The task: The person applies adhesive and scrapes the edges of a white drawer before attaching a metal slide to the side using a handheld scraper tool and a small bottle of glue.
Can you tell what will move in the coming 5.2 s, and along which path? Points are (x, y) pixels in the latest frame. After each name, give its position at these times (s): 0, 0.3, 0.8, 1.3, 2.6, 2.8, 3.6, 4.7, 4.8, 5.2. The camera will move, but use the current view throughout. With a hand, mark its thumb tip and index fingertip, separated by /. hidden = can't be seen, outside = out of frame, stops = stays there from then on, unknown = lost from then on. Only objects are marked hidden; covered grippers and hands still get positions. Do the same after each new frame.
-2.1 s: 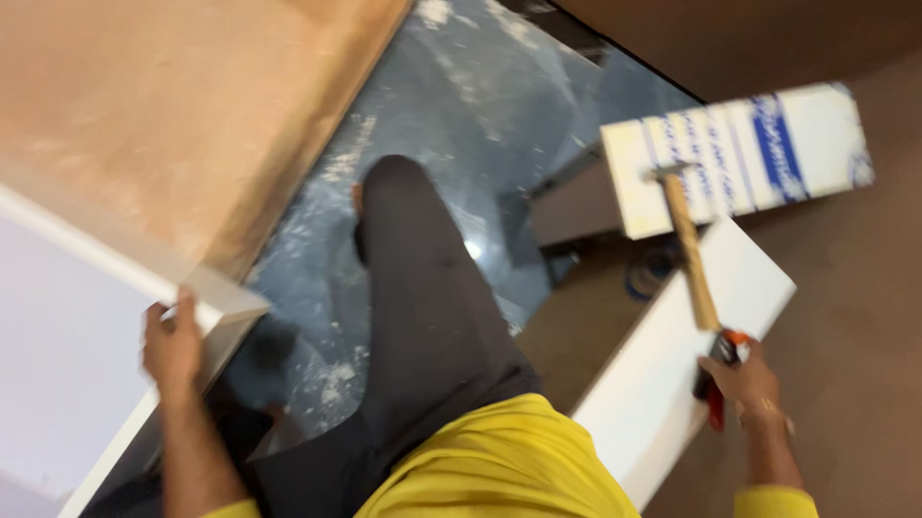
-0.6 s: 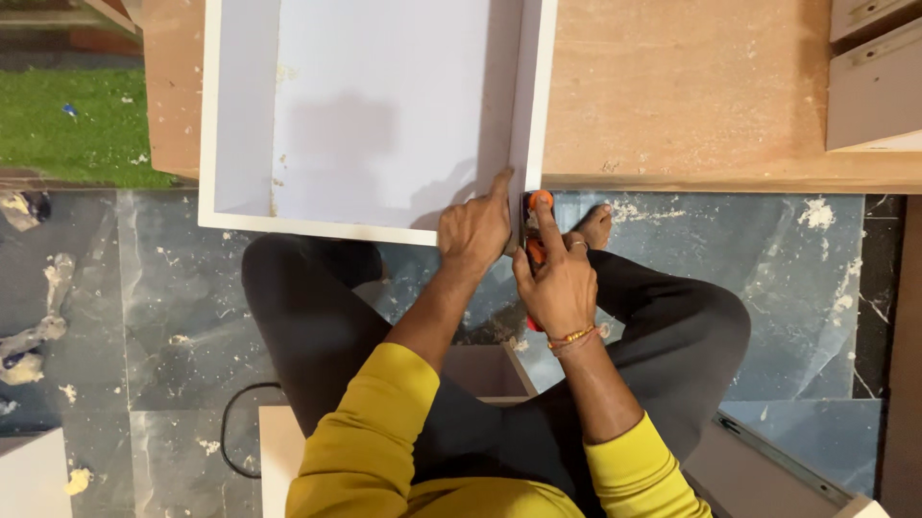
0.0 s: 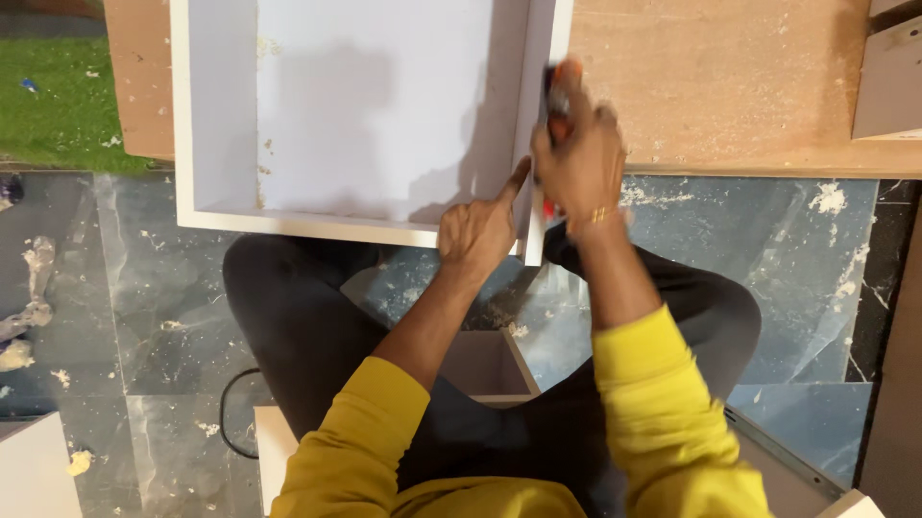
small orange and black hand plane: (558, 132) (541, 267) (553, 146) (554, 198) (538, 242) (555, 123) (564, 134) (539, 300) (544, 239) (618, 169)
left hand: (496, 211)/(519, 160) (493, 204)/(520, 152) (497, 205)/(520, 157) (497, 211)/(524, 160) (493, 213)/(518, 162) (494, 208)/(520, 160) (501, 206)/(521, 165) (500, 212)/(518, 162) (498, 215)/(516, 161) (530, 218)/(512, 179)
right hand: (546, 127)/(571, 64) (530, 271)/(547, 216) (535, 146)/(562, 80) (541, 194)/(571, 132) (524, 234)/(551, 180) (542, 126)/(571, 59) (549, 132)/(579, 66) (523, 299)/(550, 244) (532, 231)/(559, 174) (610, 158)/(649, 104)

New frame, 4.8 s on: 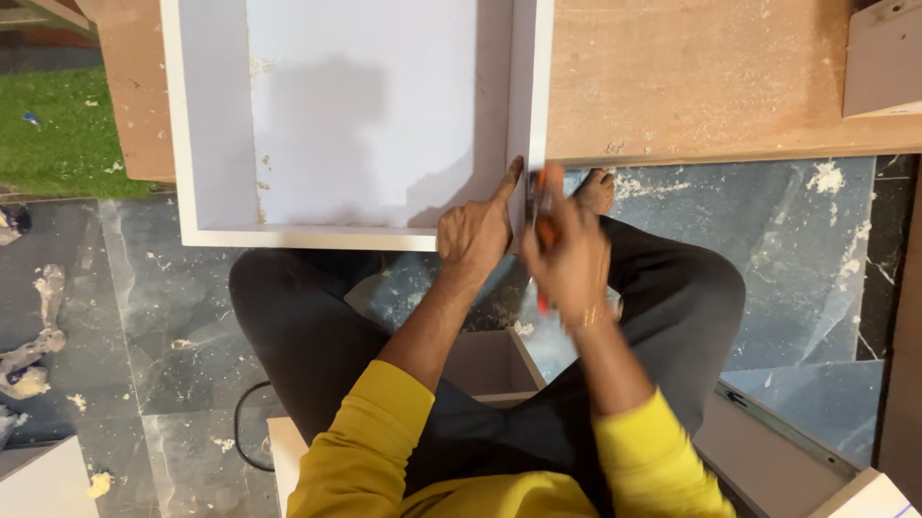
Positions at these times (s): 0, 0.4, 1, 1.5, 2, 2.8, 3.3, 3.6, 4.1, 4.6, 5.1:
small orange and black hand plane: (545, 233) (614, 161) (631, 235) (541, 273) (544, 219) (546, 263) (548, 149) (543, 294) (555, 69) (549, 66) (533, 302)
left hand: (498, 213)/(513, 159) (530, 213)/(510, 177) (545, 249)/(506, 179) (511, 188)/(511, 167) (509, 202)/(521, 157) (509, 195)/(518, 162) (504, 204)/(516, 166) (507, 200)/(513, 168) (513, 202)/(511, 171) (548, 224)/(505, 175) (495, 196)/(507, 159)
right hand: (533, 226)/(556, 169) (605, 150)/(641, 95) (623, 225)/(663, 174) (523, 269)/(550, 213) (527, 219)/(552, 160) (535, 258)/(559, 199) (533, 152)/(560, 86) (528, 297)/(554, 240) (539, 69)/(562, 2) (533, 66)/(552, 22) (518, 302)/(540, 241)

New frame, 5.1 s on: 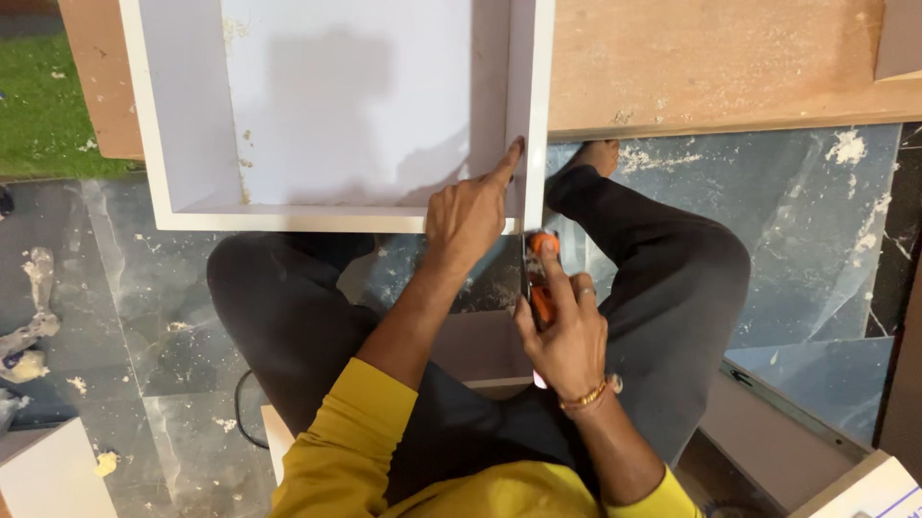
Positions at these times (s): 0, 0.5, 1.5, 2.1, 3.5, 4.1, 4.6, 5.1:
small orange and black hand plane: (540, 302) (551, 107) (541, 291) (534, 278) (568, 30) outside (553, 69) (547, 219)
left hand: (500, 183)/(513, 142) (491, 189)/(518, 139) (491, 192)/(514, 145) (493, 195)/(514, 148) stops
right hand: (523, 300)/(549, 239) (535, 112)/(567, 34) (524, 286)/(552, 224) (518, 276)/(541, 216) (554, 27)/outside outside (542, 63)/outside (538, 209)/(561, 140)

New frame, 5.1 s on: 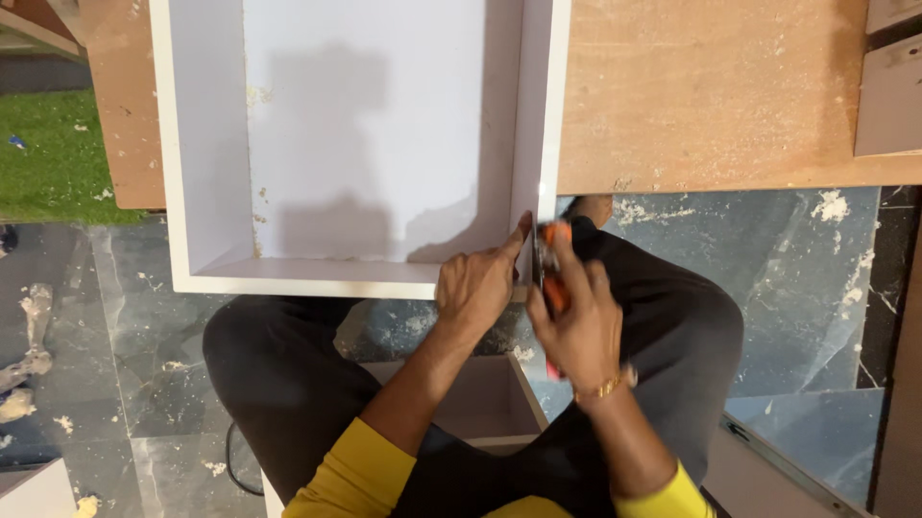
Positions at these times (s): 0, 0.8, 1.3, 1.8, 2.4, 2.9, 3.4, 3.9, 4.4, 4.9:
small orange and black hand plane: (550, 292) (549, 342) (557, 188) (560, 181) (545, 296) (542, 366) (634, 214) (648, 269) (597, 312) (543, 353)
left hand: (502, 261)/(522, 216) (499, 257)/(522, 214) (500, 255)/(523, 214) (503, 256)/(520, 216) (497, 258)/(516, 215) (503, 251)/(511, 216) (497, 279)/(534, 258) (505, 290)/(534, 277) (488, 281)/(541, 281) (474, 256)/(522, 218)
right hand: (541, 281)/(564, 222) (536, 326)/(560, 273) (543, 184)/(572, 123) (547, 170)/(576, 107) (532, 288)/(556, 238) (527, 354)/(552, 302) (621, 214)/(669, 154) (641, 256)/(676, 214) (576, 308)/(617, 256) (528, 354)/(554, 302)

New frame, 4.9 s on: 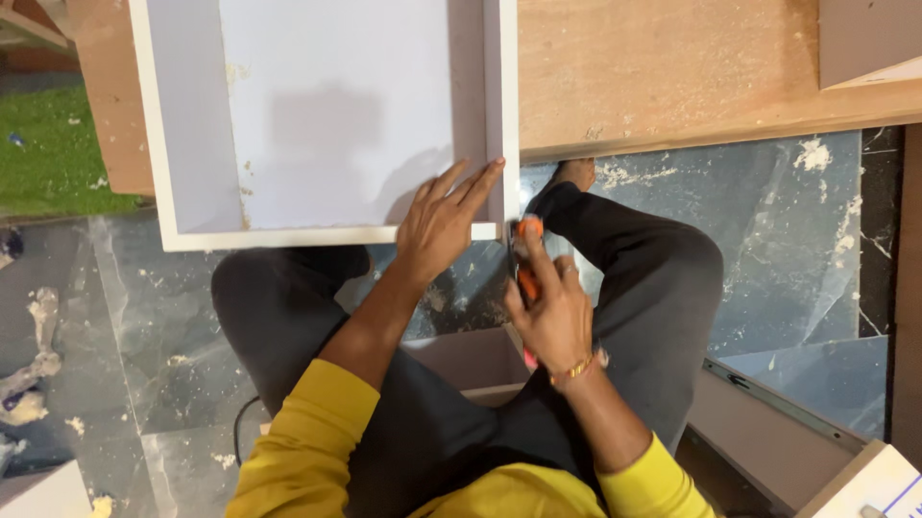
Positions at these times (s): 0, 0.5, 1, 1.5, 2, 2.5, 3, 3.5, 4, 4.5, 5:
small orange and black hand plane: (526, 283) (524, 237) (529, 135) (524, 213) (520, 295) (524, 222) (535, 106) (616, 189) (617, 182) (599, 190) (525, 139)
left hand: (454, 205)/(496, 159) (455, 208)/(493, 162) (455, 199)/(495, 156) (460, 201)/(494, 156) (455, 201)/(496, 158) (461, 201)/(496, 156) (468, 199)/(497, 157) (533, 206)/(487, 140) (528, 239)/(482, 150) (529, 171)/(482, 131) (489, 123)/(496, 86)
right hand: (512, 289)/(531, 230) (512, 242)/(532, 181) (516, 140)/(538, 75) (512, 215)/(530, 154) (510, 292)/(524, 235) (514, 218)/(531, 160) (523, 102)/(547, 33) (605, 179)/(639, 132) (608, 173)/(640, 124) (590, 179)/(618, 131) (512, 145)/(534, 75)

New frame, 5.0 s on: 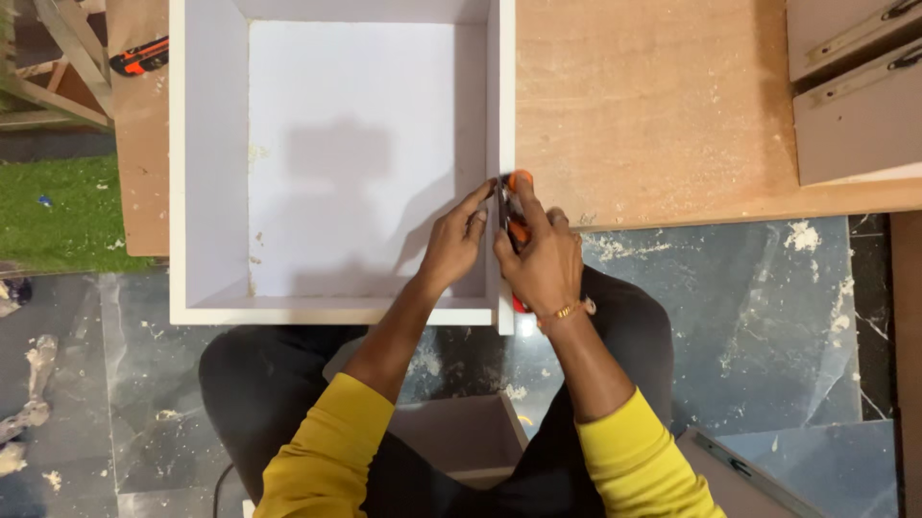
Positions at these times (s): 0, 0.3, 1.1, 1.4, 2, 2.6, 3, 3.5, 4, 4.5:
small orange and black hand plane: (516, 235) (522, 257) (522, 218) outside (529, 68) (535, 184) outside (534, 243) outside (539, 79)
left hand: (484, 213)/(490, 180) (485, 183)/(491, 127) (485, 204)/(489, 131) (481, 203)/(492, 128) (488, 205)/(497, 134) stops
right hand: (504, 240)/(524, 179) (509, 252)/(526, 196) (513, 221)/(526, 163) outside (521, 59)/(533, 6) (523, 182)/(538, 119) outside (521, 238)/(534, 176) outside (529, 76)/(546, 16)

